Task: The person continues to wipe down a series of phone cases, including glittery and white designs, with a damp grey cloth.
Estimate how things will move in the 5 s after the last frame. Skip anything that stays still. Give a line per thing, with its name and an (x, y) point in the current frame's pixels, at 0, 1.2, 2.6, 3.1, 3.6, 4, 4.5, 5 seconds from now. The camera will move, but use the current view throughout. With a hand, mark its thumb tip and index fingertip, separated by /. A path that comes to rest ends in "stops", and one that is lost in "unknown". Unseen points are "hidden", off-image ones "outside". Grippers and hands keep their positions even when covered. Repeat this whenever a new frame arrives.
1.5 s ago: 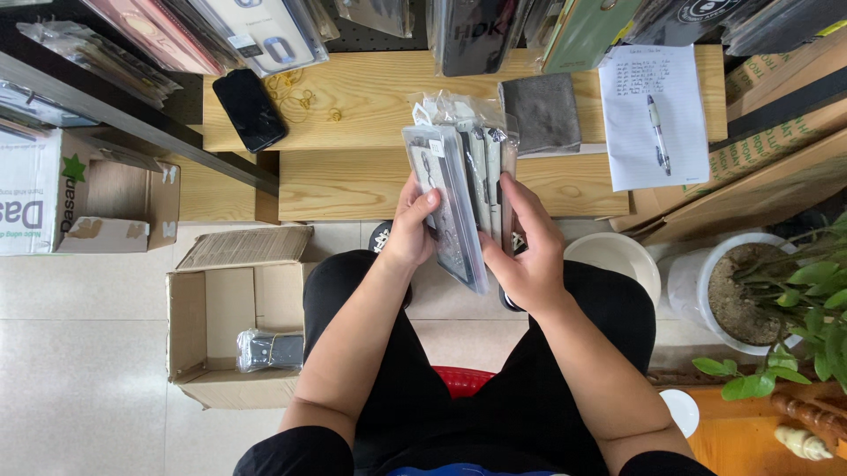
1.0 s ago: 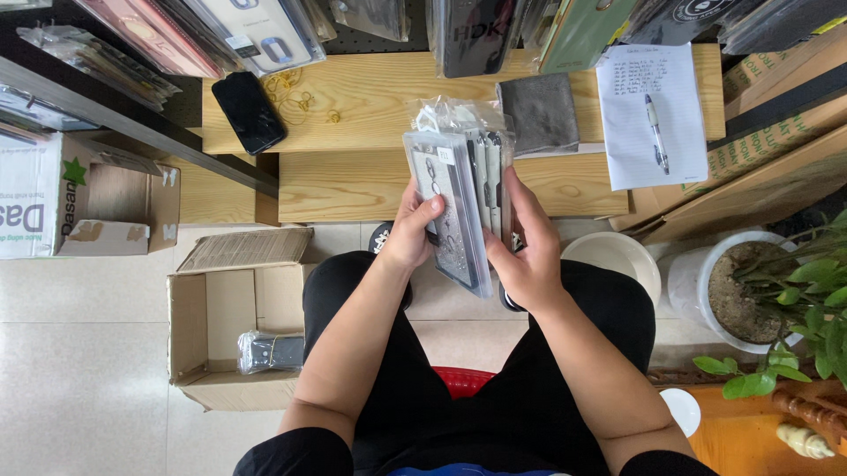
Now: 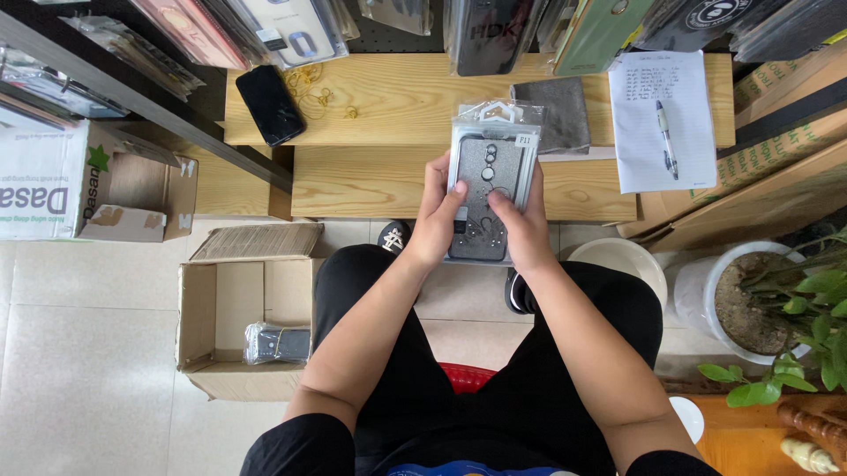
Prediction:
stack of packaged phone cases: (490, 188) (473, 102) (469, 104) (469, 98) (475, 114) (486, 147) (500, 154) (502, 150)
left hand: (462, 185)/(460, 158) (471, 132)/(431, 70) (470, 125)/(441, 82) (472, 121)/(448, 81) (463, 153)/(443, 95) (370, 138)/(339, 134) (358, 128)/(332, 126) (353, 127)/(329, 119)
right hand: (483, 195)/(523, 151) (459, 130)/(468, 97) (449, 131)/(481, 86) (448, 131)/(481, 85) (447, 156)/(467, 109) (464, 191)/(477, 158) (476, 198)/(488, 150) (482, 196)/(493, 147)

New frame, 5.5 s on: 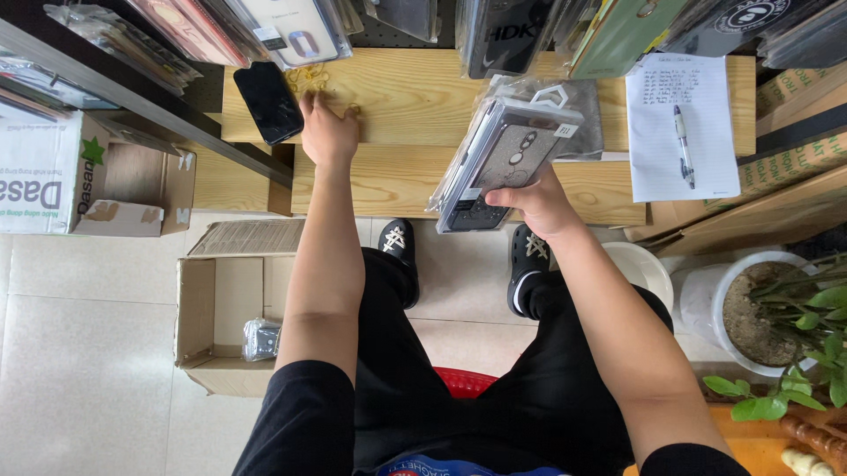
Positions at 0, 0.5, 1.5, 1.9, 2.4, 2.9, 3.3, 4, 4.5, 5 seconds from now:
stack of packaged phone cases: (506, 159) (517, 173) (539, 193) (537, 214) (521, 226) (476, 183) (486, 155) (446, 146) (459, 153) (452, 146)
yellow rubber band: hidden (322, 85) (477, 202) (465, 202) (446, 199) (426, 182) (436, 170) (456, 147) (466, 153) (457, 139)
left hand: (354, 117)/(323, 98) (319, 96)/(329, 92) (460, 206)/(459, 203) (451, 200)/(440, 194) (427, 161)/(414, 177) (422, 147)/(411, 193) (517, 224)/(480, 232) (448, 150)/(442, 151) (452, 153)/(446, 159) (442, 136)/(440, 143)
right hand: (486, 207)/(496, 156) (519, 218)/(507, 201) (559, 222)/(517, 190) (564, 222)/(506, 217) (505, 252)/(496, 244) (497, 217)/(507, 179) (489, 201)/(521, 149) (479, 211)/(530, 141) (499, 188)/(508, 149) (676, 148)/(698, 129)

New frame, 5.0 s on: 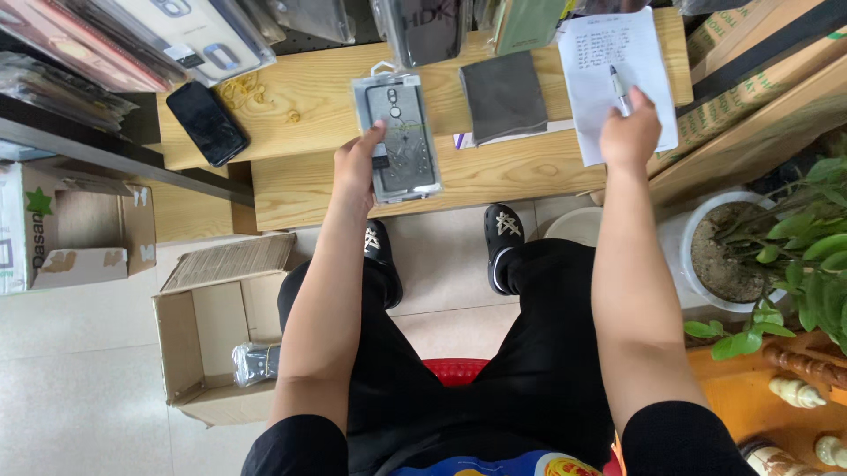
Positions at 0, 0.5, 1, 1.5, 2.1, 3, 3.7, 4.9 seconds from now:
stack of packaged phone cases: (398, 136) (386, 102) (377, 101) stops
lined notebook: (617, 85) (617, 85) (613, 83) (618, 84) (458, 140) (459, 180) (487, 201) (471, 190)
clear ballpoint pen: (622, 100) (614, 98) (649, 139) (652, 125) (564, 231) (503, 167) (514, 215) (502, 234)
yellow rubber band: (401, 128) (389, 91) (378, 93) (377, 83) stops
left hand: (384, 127)/(387, 135) (374, 93)/(347, 95) (395, 171)/(373, 108) (404, 160)/(365, 102) (459, 180)/(461, 155) (452, 217)/(460, 190) (460, 242)/(472, 213) (456, 238)/(470, 201)
right hand: (618, 103)/(636, 81) (615, 112)/(618, 98) (652, 148)/(637, 134) (631, 134)/(637, 118) (541, 229)/(542, 213) (475, 165)/(472, 156) (482, 227)/(488, 199) (455, 206)/(469, 225)

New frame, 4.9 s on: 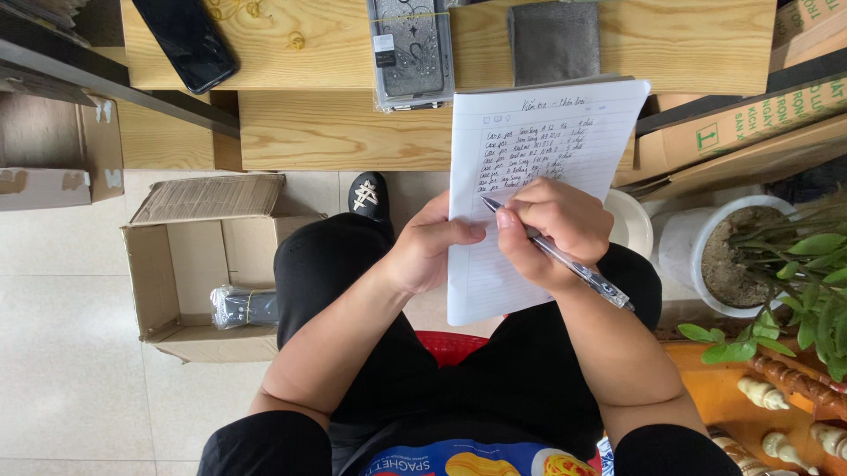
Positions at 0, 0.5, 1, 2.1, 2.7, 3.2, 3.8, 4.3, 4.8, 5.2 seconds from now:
clear ballpoint pen: (557, 254) (558, 248) (557, 249) (565, 245) (562, 245) (567, 240) (574, 241) stops
left hand: (490, 238)/(513, 196) (491, 238)/(515, 196) (489, 235)/(512, 198) (485, 231)/(509, 190) (483, 232)/(505, 189) (478, 232)/(500, 187) stops
right hand: (503, 209)/(513, 231) (502, 204)/(512, 227) (502, 203)/(514, 230) (511, 196)/(525, 231) (511, 194)/(525, 230) (514, 190)/(528, 226) (523, 189)/(537, 226) stops

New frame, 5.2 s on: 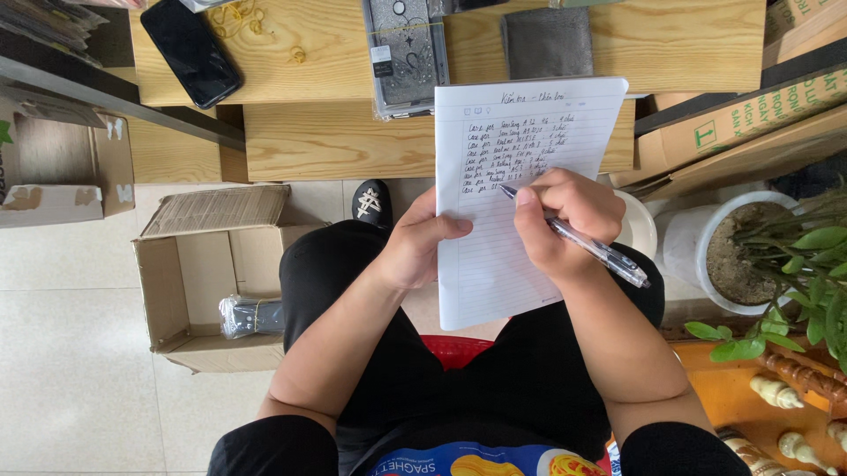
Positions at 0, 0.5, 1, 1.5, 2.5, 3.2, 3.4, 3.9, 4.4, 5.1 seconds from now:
lined notebook: (524, 201) (524, 202) (523, 203) (512, 206) (501, 205) (502, 207) (503, 207) (501, 206) stops
clear ballpoint pen: (574, 237) (578, 236) (586, 236) (592, 239) (571, 231) (578, 233) (578, 231) (582, 231) (586, 229) (626, 203)
left hand: (472, 231)/(493, 190) (472, 231)/(493, 189) (472, 232)/(494, 190) (463, 240)/(492, 193) (451, 232)/(481, 192) (454, 231)/(488, 192) (455, 231)/(491, 192) (452, 230)/(483, 195) (452, 228)/(477, 189) (450, 217)/(475, 176)
right hand: (523, 185)/(539, 224) (526, 185)/(543, 228) (534, 184)/(552, 223) (534, 198)/(542, 221) (511, 190)/(526, 217) (519, 191)/(533, 221) (521, 186)/(534, 221) (523, 188)/(537, 219) (529, 184)/(545, 220) (582, 157)/(576, 156)

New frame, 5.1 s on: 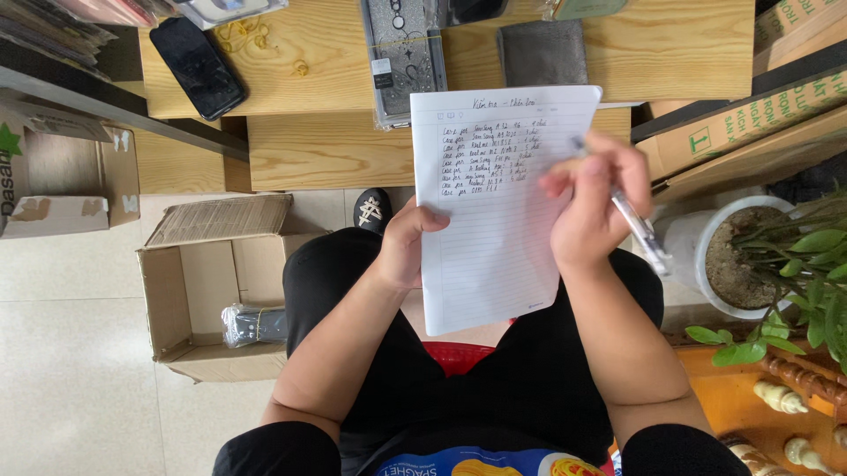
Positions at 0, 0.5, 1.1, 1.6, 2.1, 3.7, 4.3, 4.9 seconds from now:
stack of packaged phone cases: (406, 59) (406, 59) (416, 83) (263, 164) (224, 235) (232, 284) (252, 276) (252, 276)
lined notebook: (498, 208) (542, 181) (629, 179) (664, 225) (626, 307) (637, 275) (424, 114) (423, 69)
clear ballpoint pen: (623, 208) (633, 143) (586, 112) (594, 178) (601, 231) (599, 179) (515, 71) (499, 42)
yellow rubber band: (405, 42) (405, 42) (407, 67) (250, 133) (216, 227) hidden (229, 279) hidden
left hand: (452, 223)/(477, 183) (365, 142)/(409, 120) (391, 117)/(417, 133) (255, 223)/(289, 204) (223, 249)/(249, 249) (277, 280)/(262, 270) (307, 151)/(310, 139) (400, 99)/(363, 46)
right hand: (580, 164)/(574, 163) (587, 122)/(576, 116) (664, 147)/(600, 106) (699, 190)/(658, 160) (649, 258)/(615, 240) (660, 173)/(629, 166) (473, 60)/(474, 76) (472, 40)/(461, 47)

